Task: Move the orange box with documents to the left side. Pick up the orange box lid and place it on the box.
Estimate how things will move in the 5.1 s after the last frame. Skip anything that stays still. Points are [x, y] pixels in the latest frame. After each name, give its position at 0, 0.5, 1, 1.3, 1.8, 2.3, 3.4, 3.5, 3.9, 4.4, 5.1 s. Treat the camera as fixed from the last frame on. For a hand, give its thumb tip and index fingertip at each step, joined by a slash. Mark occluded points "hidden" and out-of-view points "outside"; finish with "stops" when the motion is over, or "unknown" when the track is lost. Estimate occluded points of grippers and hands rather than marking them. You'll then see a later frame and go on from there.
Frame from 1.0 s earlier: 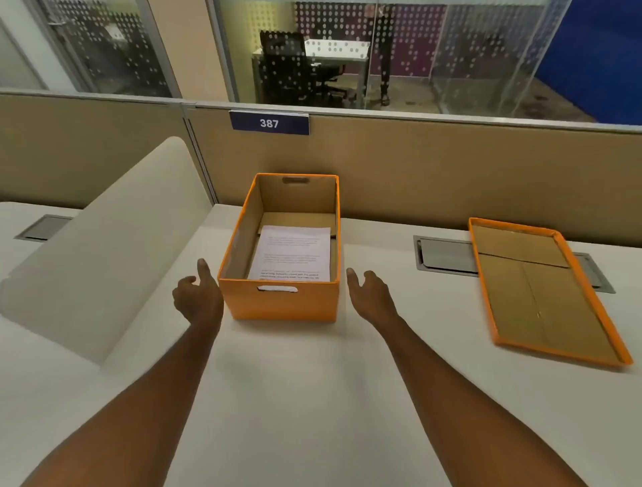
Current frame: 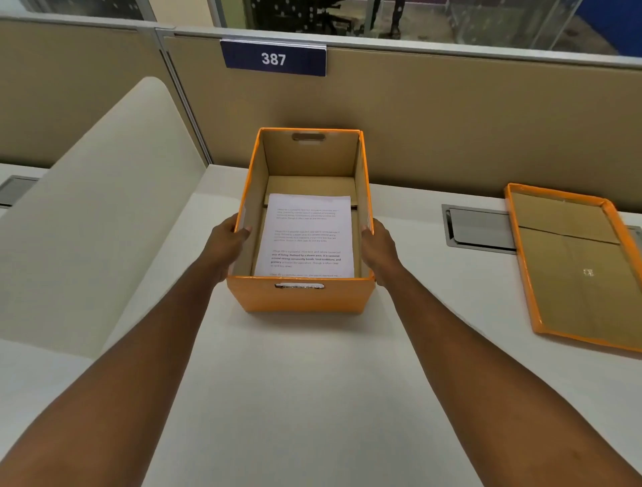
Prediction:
orange cardboard box with documents: [305, 226] [358, 285] [381, 349] [378, 349] [389, 361] stops
orange box lid: [582, 266] [582, 266] [582, 266] [582, 266] [582, 266] [586, 269] [611, 292] [638, 296] outside [493, 306] [421, 345]
left hand: [250, 222]/[248, 211] [299, 297]/[308, 283] [324, 382]/[332, 362] [345, 387]/[321, 365] [598, 330]/[552, 308] [579, 294]/[562, 309] [620, 307]/[571, 297] outside outside [463, 370]/[455, 326] [380, 420]/[340, 356]
right hand: [365, 225]/[371, 219] [447, 300]/[446, 287] [496, 394]/[494, 368] [501, 395]/[498, 374] [598, 348]/[599, 346] outside outside outside outside outside [518, 417]/[539, 394]

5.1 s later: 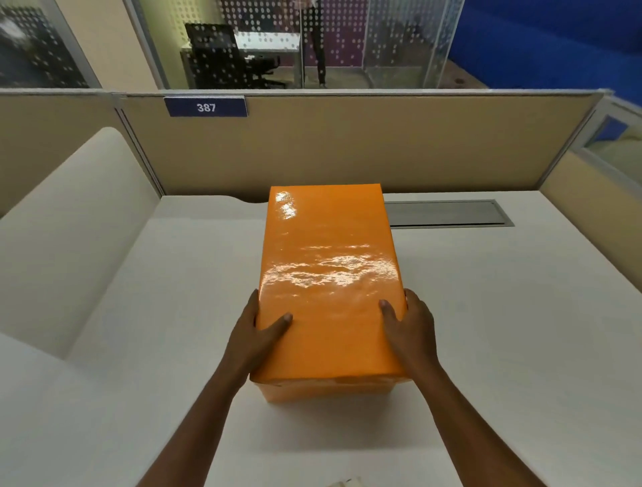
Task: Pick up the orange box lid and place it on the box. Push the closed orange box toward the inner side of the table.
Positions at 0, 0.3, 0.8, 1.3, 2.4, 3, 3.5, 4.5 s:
orange cardboard box with documents: [329, 321] [329, 321] [329, 321] [329, 321] [329, 321] [325, 306] [323, 305] [236, 245]
orange box lid: [329, 278] [325, 278] [326, 277] [328, 282] [327, 276] [325, 279] [328, 280] [215, 214]
left hand: [291, 309]/[266, 285] [287, 306]/[267, 283] [275, 260]/[250, 256] [279, 213]/[265, 204] [270, 233]/[261, 238] [272, 284]/[274, 278] [258, 296]/[247, 296] [153, 246]/[146, 234]
right hand: [382, 297]/[402, 289] [379, 293]/[395, 285] [371, 269]/[400, 253] [347, 214]/[361, 201] [372, 223]/[378, 219] [374, 286]/[390, 269] [400, 286]/[397, 288] [269, 231]/[268, 223]

